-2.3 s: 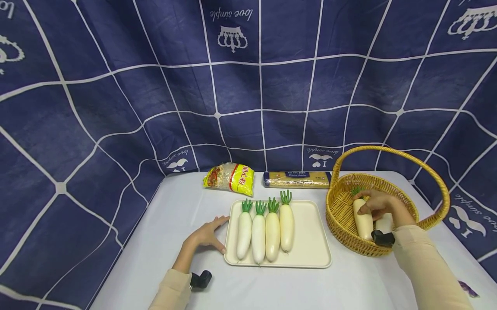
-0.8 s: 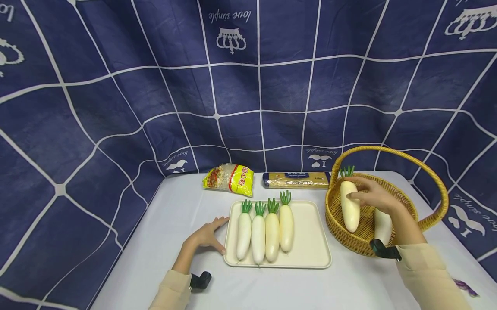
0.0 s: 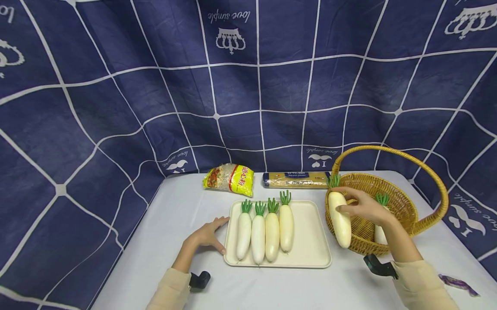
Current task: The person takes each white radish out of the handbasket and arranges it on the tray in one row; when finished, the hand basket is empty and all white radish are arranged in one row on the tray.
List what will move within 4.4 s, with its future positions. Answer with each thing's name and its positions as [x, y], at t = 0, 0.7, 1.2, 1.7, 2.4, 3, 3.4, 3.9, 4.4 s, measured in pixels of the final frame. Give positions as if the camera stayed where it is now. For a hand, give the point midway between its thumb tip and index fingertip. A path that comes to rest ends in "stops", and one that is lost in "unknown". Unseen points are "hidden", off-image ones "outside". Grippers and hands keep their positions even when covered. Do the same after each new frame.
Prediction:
cream-white radish with green top: [339, 217] [311, 227] [303, 230] [302, 233] stops
right hand: [335, 201] [306, 211] [298, 214] [297, 218] [297, 222] [296, 223] [295, 223] [294, 224] [299, 218]

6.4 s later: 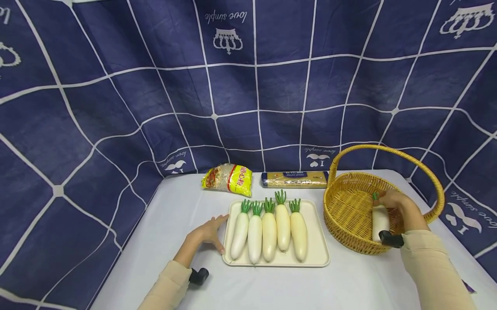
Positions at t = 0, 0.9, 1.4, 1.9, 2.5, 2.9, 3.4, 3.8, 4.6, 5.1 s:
white radish with green top: [381, 221] [372, 213] [369, 209] [363, 208] [363, 204] [357, 201] [347, 208] [336, 213] [322, 219] [309, 221]

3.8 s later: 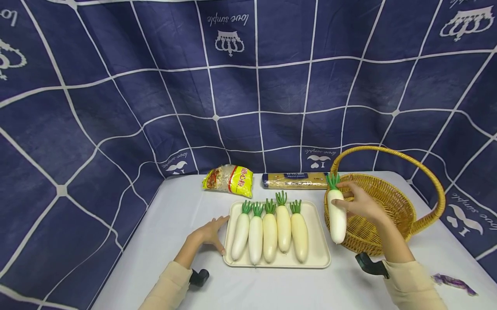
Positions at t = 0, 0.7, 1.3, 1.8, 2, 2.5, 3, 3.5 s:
white radish with green top: [337, 214] [322, 220] [310, 222] [309, 226] [310, 227] [313, 230] [315, 233] [314, 234]
right hand: [335, 195] [318, 200] [304, 204] [300, 207] [301, 209] [307, 212] [309, 217] [309, 218]

